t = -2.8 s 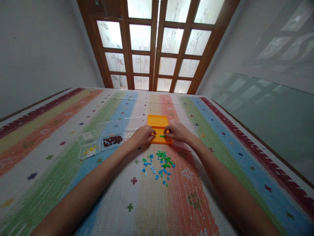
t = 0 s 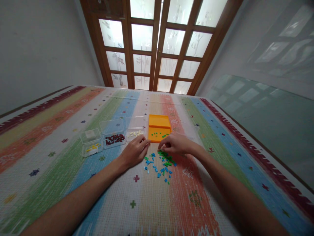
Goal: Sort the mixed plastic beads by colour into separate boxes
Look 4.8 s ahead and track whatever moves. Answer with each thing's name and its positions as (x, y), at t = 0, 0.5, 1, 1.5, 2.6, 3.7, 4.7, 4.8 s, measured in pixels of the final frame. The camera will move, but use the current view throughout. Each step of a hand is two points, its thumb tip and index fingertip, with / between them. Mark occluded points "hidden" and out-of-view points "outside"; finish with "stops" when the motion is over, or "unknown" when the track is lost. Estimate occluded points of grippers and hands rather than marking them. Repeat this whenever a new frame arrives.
small bunch of green beads: (161, 150) (164, 150) (169, 149) (164, 150) (163, 150) (161, 149) (163, 135) (163, 135)
right hand: (164, 148)/(159, 150) (169, 151)/(163, 152) (171, 151)/(169, 152) (166, 150)/(164, 151) (166, 151)/(163, 152) (164, 150)/(161, 150) (165, 133)/(163, 133) (166, 133)/(163, 133)

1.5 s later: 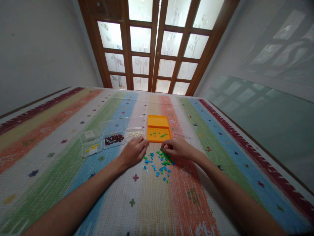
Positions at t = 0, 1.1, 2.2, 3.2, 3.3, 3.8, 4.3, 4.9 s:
small bunch of green beads: (163, 149) (162, 150) (160, 149) (162, 135) stops
right hand: (165, 150)/(162, 151) (165, 150)/(162, 152) (163, 150)/(160, 150) (164, 133)/(162, 133) (165, 133)/(162, 133) (168, 134)/(164, 134) (165, 135)/(162, 136) (169, 140)/(168, 141)

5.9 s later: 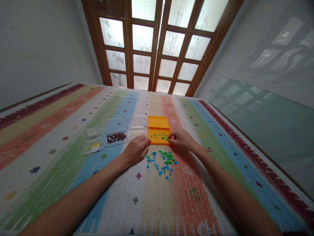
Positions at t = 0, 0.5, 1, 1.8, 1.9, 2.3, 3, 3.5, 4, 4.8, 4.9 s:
green plastic bead: hidden (171, 150) (172, 142) (168, 134) (167, 135) (167, 135) (167, 135) hidden hidden hidden hidden
left hand: (149, 145)/(150, 146) (148, 145)/(150, 145) (148, 145)/(150, 145) (148, 145)/(150, 146) (148, 145)/(151, 146) (148, 145)/(150, 146) (149, 144)/(152, 144) (151, 148)/(152, 148) (150, 152)/(152, 154) stops
right hand: (171, 140)/(169, 140) (174, 150)/(172, 151) (174, 144)/(171, 144) (172, 135)/(169, 135) (173, 136)/(170, 136) (171, 152)/(168, 153) (173, 154)/(170, 157) (174, 157)/(172, 159) (177, 158)/(175, 159) (177, 155)/(174, 156) (177, 155)/(174, 156)

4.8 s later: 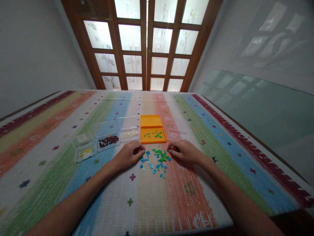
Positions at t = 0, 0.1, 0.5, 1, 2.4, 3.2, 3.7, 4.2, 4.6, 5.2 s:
green plastic bead: hidden hidden hidden hidden hidden hidden hidden (166, 150) (166, 150) (164, 137)
left hand: (144, 151)/(144, 154) (144, 151)/(144, 154) (143, 150)/(143, 154) (141, 145)/(143, 148) (145, 155)/(152, 153) (145, 152)/(152, 151) (140, 155)/(144, 158) stops
right hand: (171, 152)/(169, 153) (171, 152)/(169, 153) (171, 152)/(168, 154) (170, 151)/(166, 153) (169, 150)/(172, 154) (168, 151)/(167, 153) (169, 150)/(168, 152) (169, 150)/(166, 151) (169, 151)/(166, 152) (167, 138)/(165, 138)

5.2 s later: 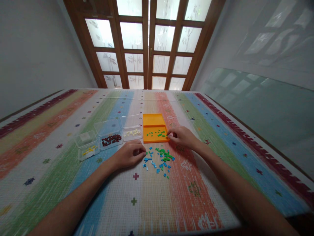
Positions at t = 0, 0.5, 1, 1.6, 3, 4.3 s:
left hand: (145, 154)/(145, 156) (144, 153)/(145, 155) (145, 153)/(146, 156) (143, 151)/(145, 151) (144, 154)/(147, 152) (144, 153)/(149, 150)
right hand: (170, 137)/(168, 137) (169, 134)/(166, 135) (172, 152)/(167, 154) (178, 154)/(175, 156) (169, 153)/(166, 154) (160, 161)/(157, 164)

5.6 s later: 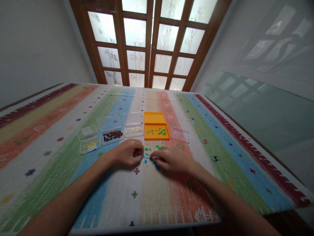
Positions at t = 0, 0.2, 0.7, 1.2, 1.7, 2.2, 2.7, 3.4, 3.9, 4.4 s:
left hand: (140, 157)/(141, 159) (142, 156)/(145, 157) (145, 154)/(147, 157) (144, 155)/(146, 157) (143, 161)/(147, 156) (141, 162)/(147, 156) (143, 159)/(149, 156) (162, 169)/(163, 157) (164, 167)/(161, 157) (163, 167)/(159, 159)
right hand: (157, 161)/(151, 162) (154, 161)/(147, 161) (154, 163)/(149, 163) (154, 166)/(151, 168) (155, 165)/(151, 167) (169, 155)/(163, 155) (168, 157)/(161, 157) stops

